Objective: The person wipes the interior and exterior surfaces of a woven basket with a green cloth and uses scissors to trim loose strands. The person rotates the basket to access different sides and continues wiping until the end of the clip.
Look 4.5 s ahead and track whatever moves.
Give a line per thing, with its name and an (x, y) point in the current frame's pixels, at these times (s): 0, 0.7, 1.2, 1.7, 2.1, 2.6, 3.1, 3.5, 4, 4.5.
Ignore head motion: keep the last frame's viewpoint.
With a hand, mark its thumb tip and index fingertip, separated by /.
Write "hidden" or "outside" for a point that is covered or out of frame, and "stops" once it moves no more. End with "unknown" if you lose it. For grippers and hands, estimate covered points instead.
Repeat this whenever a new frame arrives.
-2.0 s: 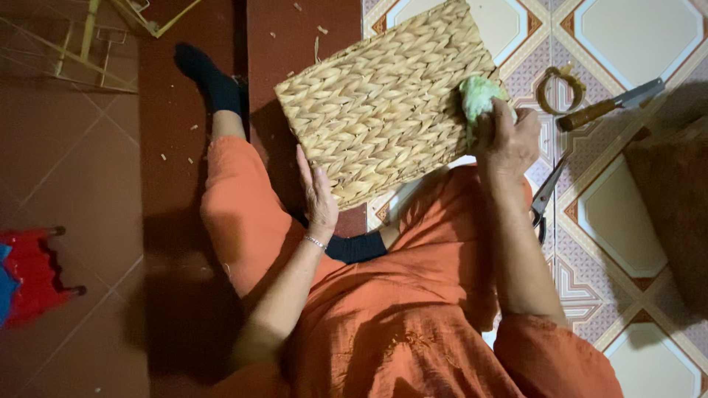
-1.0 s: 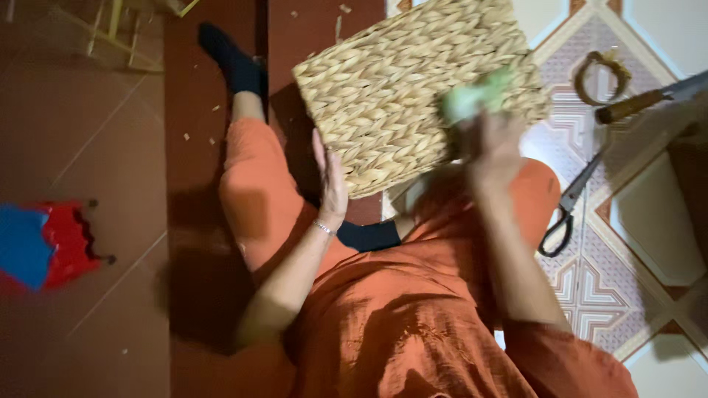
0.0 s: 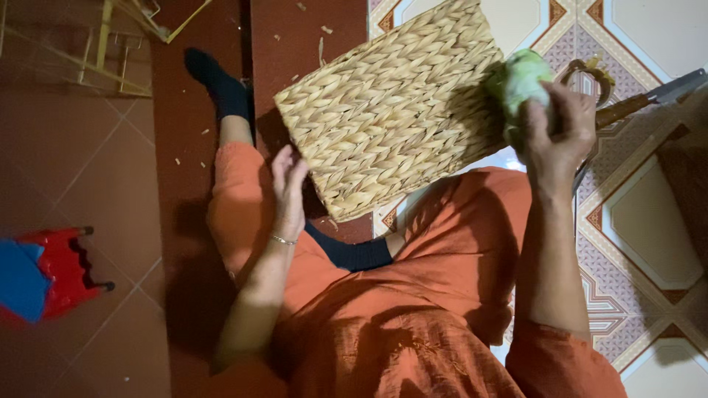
rectangular woven basket: (396, 105) (394, 106) (397, 103) (396, 103) (400, 123) (384, 91) (391, 86) (389, 90) (422, 100) (411, 103)
green cloth: (520, 86) (518, 87) (519, 85) (517, 83) (528, 71) (530, 86) (576, 90) (489, 28) (351, 170) (529, 61)
left hand: (302, 162)/(289, 145) (438, 126)/(442, 119) (443, 128)/(442, 122) (399, 91)/(399, 102) (276, 94)/(262, 89) (253, 107)/(252, 95) (321, 169)/(288, 140) (346, 182)/(296, 144) (369, 207)/(315, 175) (366, 205)/(323, 170)
right hand: (530, 99)/(541, 83) (511, 111)/(533, 95) (512, 111)/(534, 94) (509, 111)/(531, 96) (538, 80)/(544, 68) (527, 90)/(540, 70) (580, 92)/(593, 79) (479, 65)/(495, 37) (366, 190)/(357, 173) (501, 86)/(536, 69)

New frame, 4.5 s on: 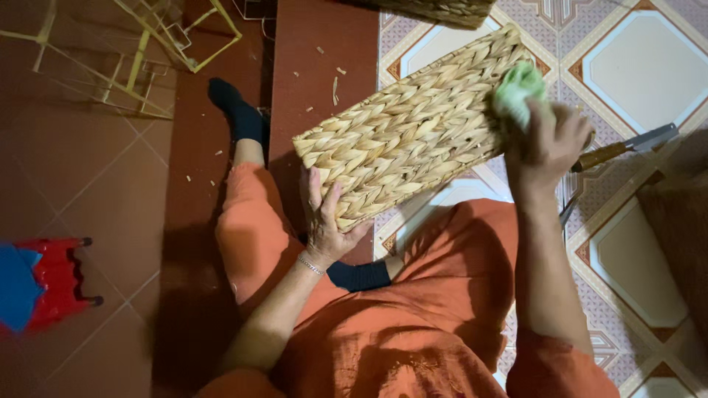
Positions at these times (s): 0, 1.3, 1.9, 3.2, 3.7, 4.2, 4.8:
rectangular woven basket: (415, 127) (410, 108) (409, 99) (407, 110) (404, 105) (425, 135) (440, 139)
green cloth: (517, 93) (513, 76) (505, 65) (497, 59) (447, 84) (432, 109) (344, 197)
left hand: (372, 220)/(335, 184) (423, 176)/(423, 153) (424, 164)/(422, 136) (334, 96)/(326, 99) (298, 90)/(294, 113) (317, 132)/(315, 148) (336, 150)/(336, 168)
right hand: (494, 114)/(523, 98) (503, 103)/(523, 87) (499, 90)/(518, 72) (490, 86)/(509, 68) (451, 100)/(454, 86) (454, 128)/(445, 106) (352, 218)/(341, 200)

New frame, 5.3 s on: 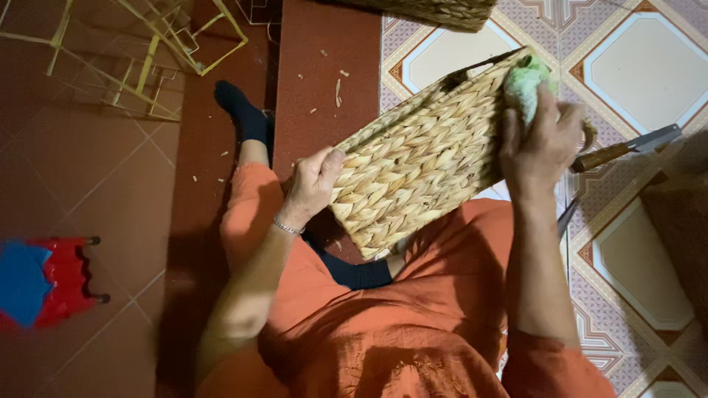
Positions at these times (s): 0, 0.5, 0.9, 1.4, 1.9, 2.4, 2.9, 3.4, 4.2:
rectangular woven basket: (431, 153) (442, 141) (435, 146) (438, 156) (438, 150) (432, 158) (429, 162) stops
green cloth: (527, 86) (345, 224) (509, 117) (517, 127) (435, 168) (532, 109) (520, 121) (524, 120) (433, 184)
left hand: (340, 152)/(338, 168) (335, 153)/(332, 172) (342, 147)/(339, 162) (385, 169)/(374, 175) (381, 154)/(365, 172) (384, 151)/(376, 168) (444, 111)/(423, 131) (456, 111)/(434, 123) (469, 113)/(451, 122)
right hand: (505, 116)/(536, 91) (367, 232)/(349, 218) (505, 132)/(522, 112) (506, 158)/(533, 130) (444, 206)/(452, 169) (516, 124)/(545, 104) (503, 143)/(541, 115) (503, 149)/(545, 119) (440, 214)/(457, 177)

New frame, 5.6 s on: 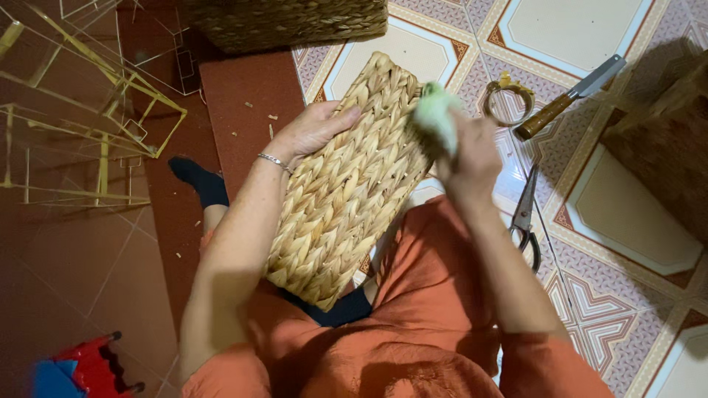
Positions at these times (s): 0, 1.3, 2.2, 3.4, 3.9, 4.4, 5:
rectangular woven basket: (348, 182) (343, 142) (316, 143) (309, 160) stops
green cloth: (438, 117) (408, 208) (383, 140) (387, 174) (344, 225) (379, 153) (335, 208)
left hand: (360, 113)/(366, 117) (252, 162)/(262, 178) (302, 223)/(289, 215) (248, 209)/(197, 191) (240, 207)/(202, 186) (237, 187)/(214, 169) (240, 198)/(212, 178)
right hand: (431, 143)/(445, 115) (418, 188)/(417, 177) (389, 159)/(384, 137) (392, 189)/(388, 174) (357, 231)/(348, 221) (373, 158)/(380, 144) (347, 214)/(345, 205)

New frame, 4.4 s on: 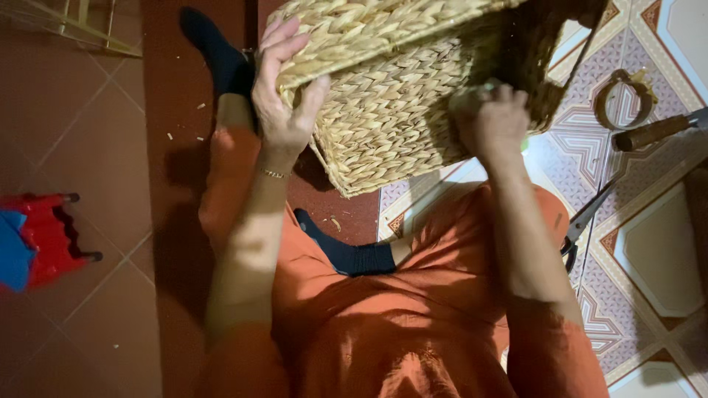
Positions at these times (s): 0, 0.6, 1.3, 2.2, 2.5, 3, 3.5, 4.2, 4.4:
rectangular woven basket: (426, 80) (429, 79) (431, 79) (408, 55) (426, 48) (427, 35) (427, 32) (394, 50) (398, 55)
green cloth: (473, 103) (388, 143) (490, 110) (522, 146) (484, 134) (492, 131) (484, 138) (497, 81) (495, 127)
left hand: (324, 77)/(305, 38) (324, 94)/(299, 51) (329, 92)/(318, 60) (292, 43)/(287, 26) (411, 70)/(403, 48) (480, 90)/(483, 78) (481, 81)/(480, 86) (447, 103)/(444, 109) (435, 121)/(433, 121)
right hand: (464, 105)/(480, 92) (398, 155)/(399, 144) (483, 135)/(487, 126) (548, 114)/(585, 90) (497, 100)/(517, 79) (504, 93)/(516, 79) (495, 100)/(505, 89) (480, 100)/(496, 73) (503, 114)/(511, 92)

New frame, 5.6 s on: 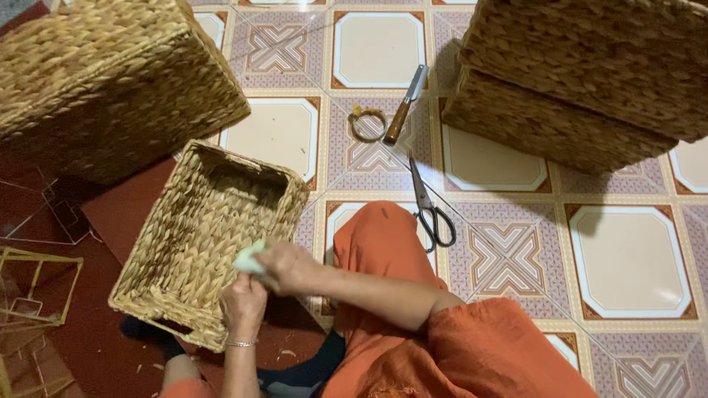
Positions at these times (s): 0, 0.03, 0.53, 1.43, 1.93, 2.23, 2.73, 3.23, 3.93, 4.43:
rectangular woven basket: (210, 243) (209, 244) (218, 237) (206, 228) (202, 227) (205, 225) (211, 227) (215, 232) (212, 239) (209, 237)
green cloth: (251, 259) (250, 263) (275, 207) (244, 278) (285, 184) (254, 288) (328, 183) (320, 189) (325, 206) (324, 205)
left hand: (255, 272)/(255, 270) (255, 274)/(255, 270) (259, 283)/(260, 288) (243, 298)/(243, 311) (238, 316)/(226, 318) (232, 320)/(229, 325) (247, 323)/(230, 317) (281, 222)/(272, 213) (284, 235)/(280, 236) (294, 220)/(291, 226)
right hand: (260, 269)/(255, 250) (258, 275)/(252, 257) (278, 223)/(274, 204) (261, 288)/(241, 267) (288, 203)/(284, 182) (271, 293)/(257, 276) (330, 160)/(325, 156) (314, 175)/(312, 170) (316, 193)/(315, 190) (315, 190)/(315, 188)

